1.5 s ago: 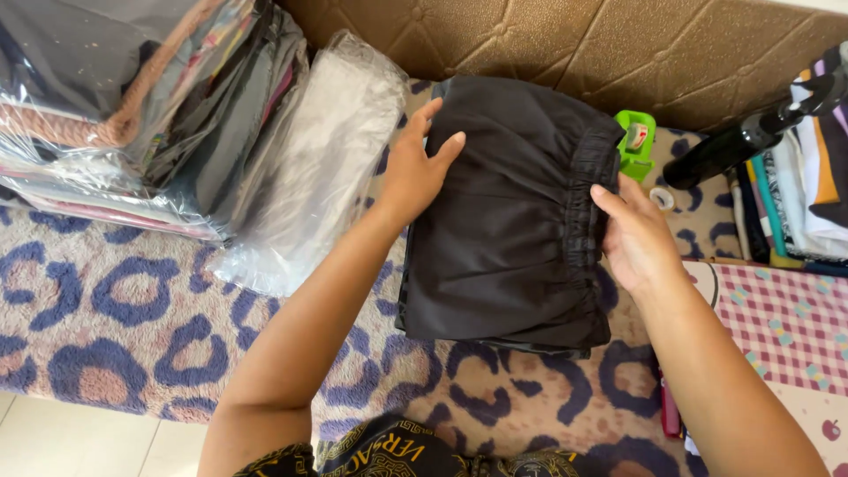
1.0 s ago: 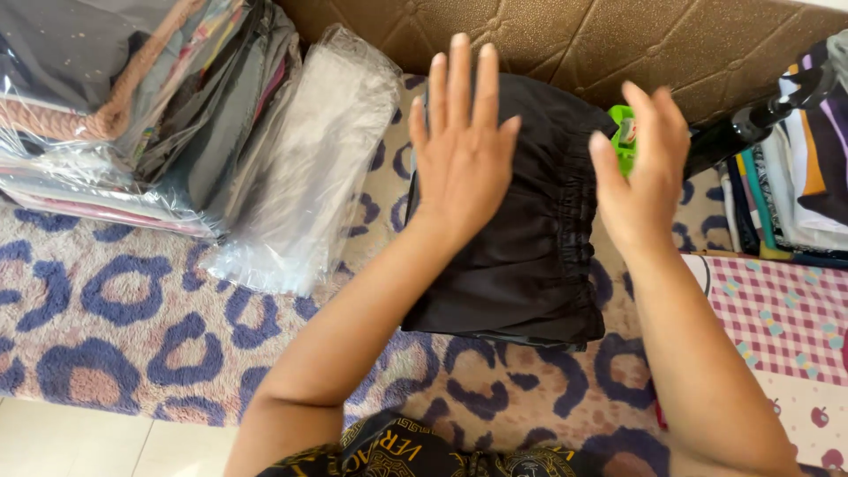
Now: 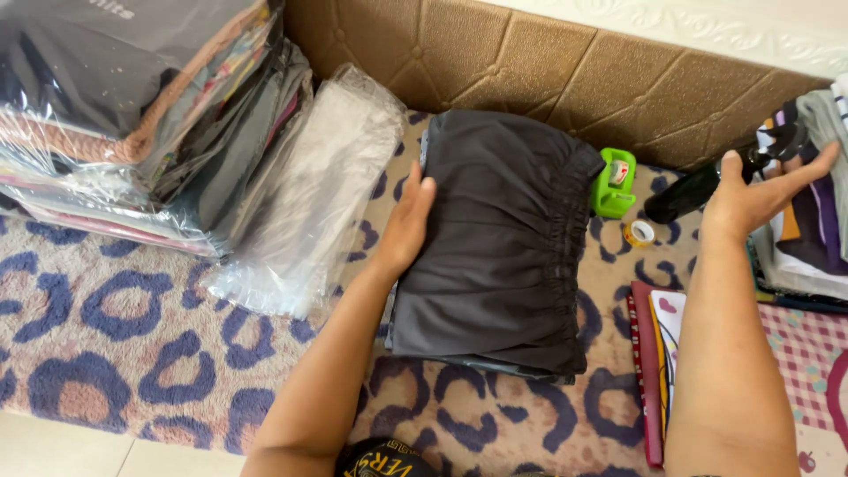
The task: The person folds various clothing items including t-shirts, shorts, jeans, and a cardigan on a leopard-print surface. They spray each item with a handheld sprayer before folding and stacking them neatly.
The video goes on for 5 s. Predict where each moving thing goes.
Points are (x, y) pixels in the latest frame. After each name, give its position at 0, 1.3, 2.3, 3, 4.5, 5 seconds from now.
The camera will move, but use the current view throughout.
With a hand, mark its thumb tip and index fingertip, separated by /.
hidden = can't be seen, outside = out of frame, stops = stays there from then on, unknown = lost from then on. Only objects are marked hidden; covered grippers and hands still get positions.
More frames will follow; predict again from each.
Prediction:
pink gingham print shirt: (802, 371) (802, 371) (789, 411) (830, 429) outside (517, 222)
left hand: (427, 188)/(416, 167) (405, 192)/(424, 169) (646, 312)/(623, 292) (818, 394)/(819, 387) (691, 434)/(704, 382) (464, 357)/(472, 334)
right hand: (737, 168)/(836, 148) (742, 147)/(771, 142) (839, 331)/(812, 315) outside unknown

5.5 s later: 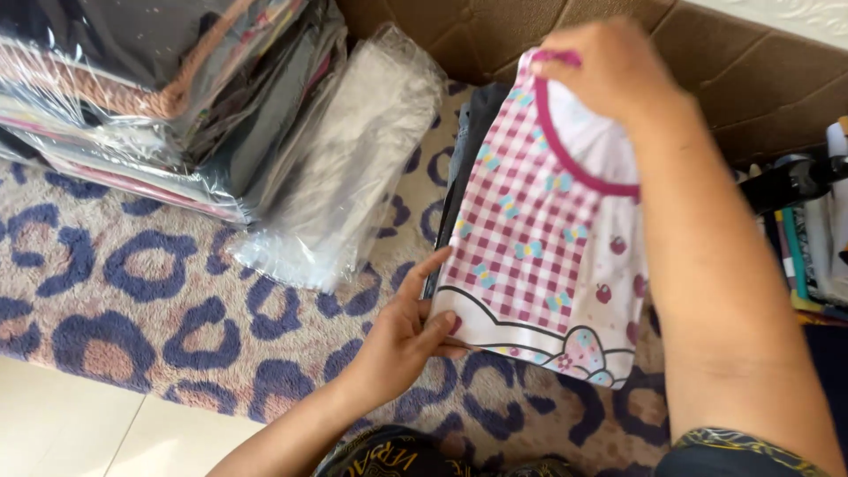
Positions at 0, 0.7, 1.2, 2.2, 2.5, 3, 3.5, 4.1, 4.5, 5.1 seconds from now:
pink gingham print shirt: (556, 232) (557, 243) (554, 227) (567, 233) (571, 222) (564, 228) stops
black spray bottle: (782, 183) (782, 183) (782, 183) (782, 183) (782, 183) (782, 183) (782, 183) (795, 189) (757, 306) (746, 282)
left hand: (452, 317)/(445, 252) (459, 293)/(429, 216) (527, 87)/(481, 60) (508, 112)/(525, 67) (506, 102)/(518, 53) (580, 109)/(558, 69) (561, 134)/(531, 94) (465, 133)/(478, 117) (472, 133)/(488, 115) (464, 130)/(487, 113)
right hand: (535, 64)/(539, 61) (591, 65)/(595, 38) (647, 151)/(666, 140) (659, 151)/(672, 134) (665, 146)/(671, 126) (585, 122)/(595, 94) (623, 147)/(643, 114) (823, 162)/outside (726, 251)/(734, 229) (739, 220)/(755, 212)

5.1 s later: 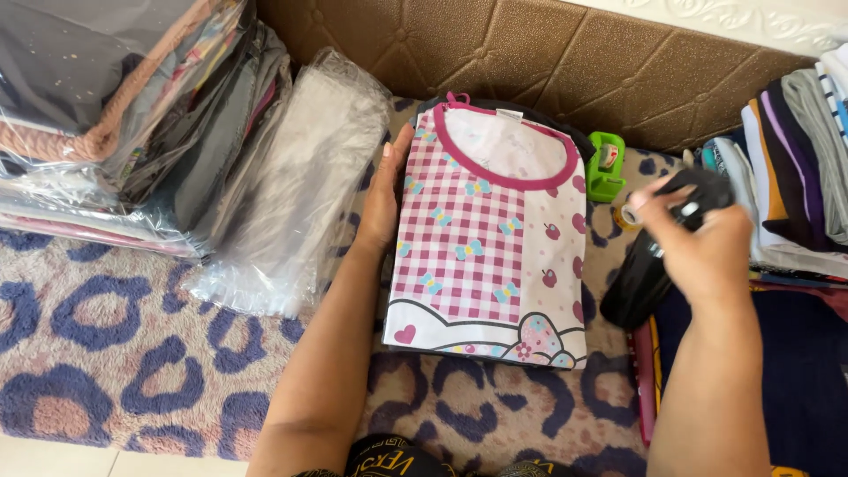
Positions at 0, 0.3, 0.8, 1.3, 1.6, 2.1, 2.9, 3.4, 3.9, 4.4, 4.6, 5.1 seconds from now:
navy buttoned cardigan: (795, 378) (795, 378) (795, 378) (795, 378) (795, 378) outside outside outside (735, 233) (500, 238) (500, 238) (507, 236)
black spray bottle: (656, 258) (721, 157) (704, 156) (706, 166) stops
left hand: (386, 147)/(412, 130) (393, 146)/(412, 130) (389, 149)/(402, 133) (626, 265)/(662, 214) (660, 325)/(661, 287) (663, 320)/(653, 291) (771, 365)/(774, 356) (777, 352)/(820, 335) (528, 352)/(564, 235) (433, 227)/(421, 176) (447, 182)/(436, 143) (462, 202)/(478, 126)
right hand: (642, 204)/(653, 195) (751, 104)/(776, 99) (736, 138)/(792, 111) (812, 311)/(824, 306) (799, 311)/(808, 298) (802, 313)/(812, 298) outside outside (725, 60)/outside (580, 148)/(597, 126) (583, 189)/(599, 172) (582, 192)/(594, 180)

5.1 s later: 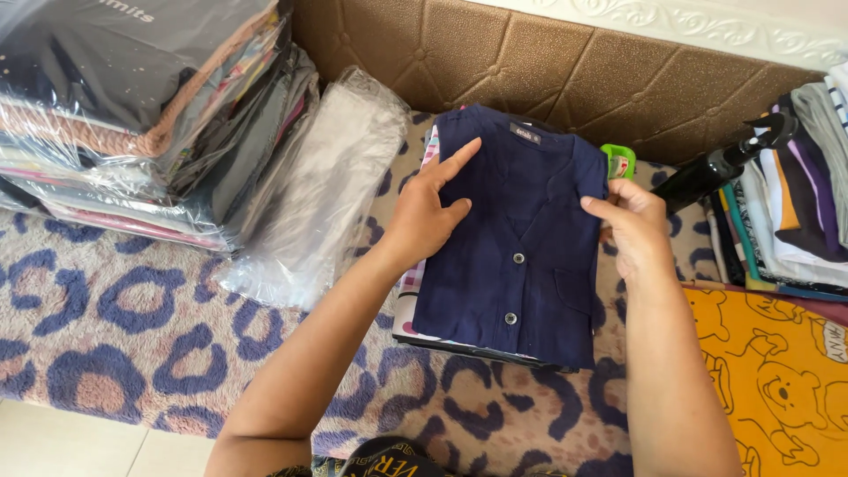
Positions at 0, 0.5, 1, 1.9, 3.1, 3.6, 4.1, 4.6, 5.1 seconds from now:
black spray bottle: (712, 170) (712, 170) (712, 170) (712, 170) (692, 181) (618, 352) (698, 178) stops
small roll of tape: (639, 227) (639, 227) (639, 227) (639, 227) (635, 232) hidden hidden hidden (581, 315)
left hand: (467, 207)/(481, 136) (449, 243)/(446, 190) (442, 275)/(448, 215) (512, 161)/(485, 118) (391, 156)/(413, 141) (381, 159)/(406, 143) (385, 155)/(411, 141) (383, 154)/(391, 129) (639, 314)/(649, 276)
right hand: (584, 198)/(596, 187) (584, 246)/(594, 193) (574, 277)/(568, 245) (528, 168)/(534, 131) (709, 149)/(742, 116) (571, 311)/(580, 305) (721, 132)/(742, 132) (736, 214)/(743, 199) (844, 365)/outside

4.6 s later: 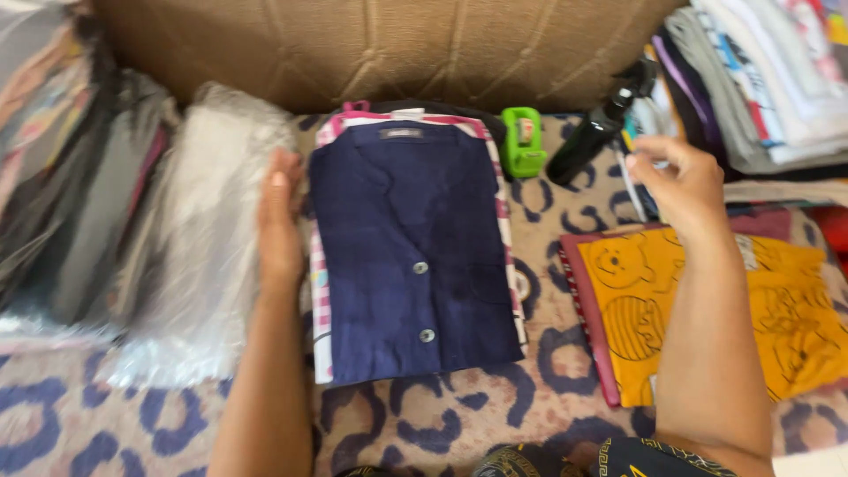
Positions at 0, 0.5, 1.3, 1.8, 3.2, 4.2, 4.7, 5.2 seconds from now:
yellow Winnie the Pooh shorts: (722, 318) (722, 318) (744, 326) (744, 334) (699, 232) (436, 220) (434, 229) (438, 230)
left hand: (279, 182)/(284, 150) (575, 283)/(576, 242) (663, 289)/(672, 285) (694, 326)/(695, 270) outside (374, 191)/(368, 178) (367, 273)/(315, 188) (372, 168)/(359, 131)
right hand: (640, 167)/(644, 150) (755, 278)/(784, 267) (753, 274)/(766, 224) (756, 247)/(747, 273) (620, 119)/(608, 110) (502, 160)/(502, 144) (521, 219)/(508, 176) (506, 155)/(504, 132)

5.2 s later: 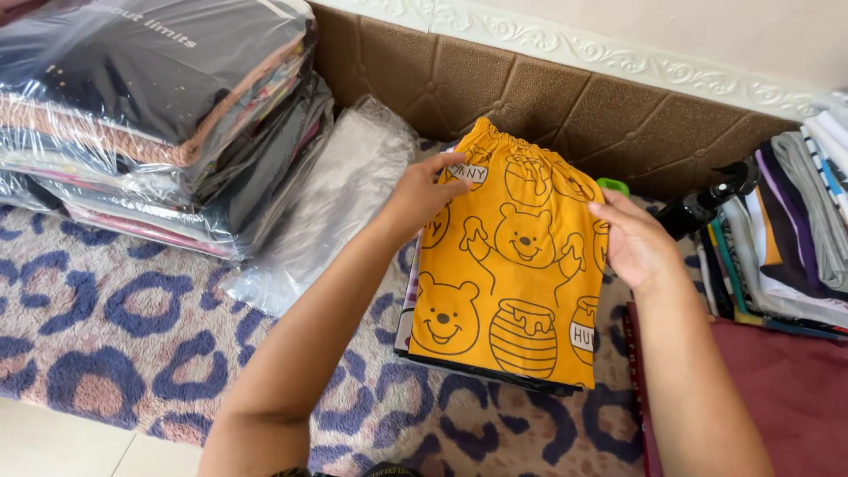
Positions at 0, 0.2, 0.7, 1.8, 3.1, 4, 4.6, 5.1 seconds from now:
black spray bottle: (696, 209) (696, 209) (696, 209) (696, 209) (619, 359) (681, 222) stops
left hand: (471, 192)/(468, 159) (472, 186)/(480, 147) (444, 276)/(454, 240) (516, 171)/(496, 147) (412, 195)/(430, 177) (502, 209)/(510, 171) (645, 340)/(623, 306) (733, 363)/(689, 317)
right hand: (592, 209)/(592, 189) (578, 211)/(599, 173) (588, 325)/(587, 264) (517, 183)/(534, 162) (596, 315)/(600, 299) (814, 326)/(819, 319) (803, 371)/(807, 365) (803, 370)/(804, 364)

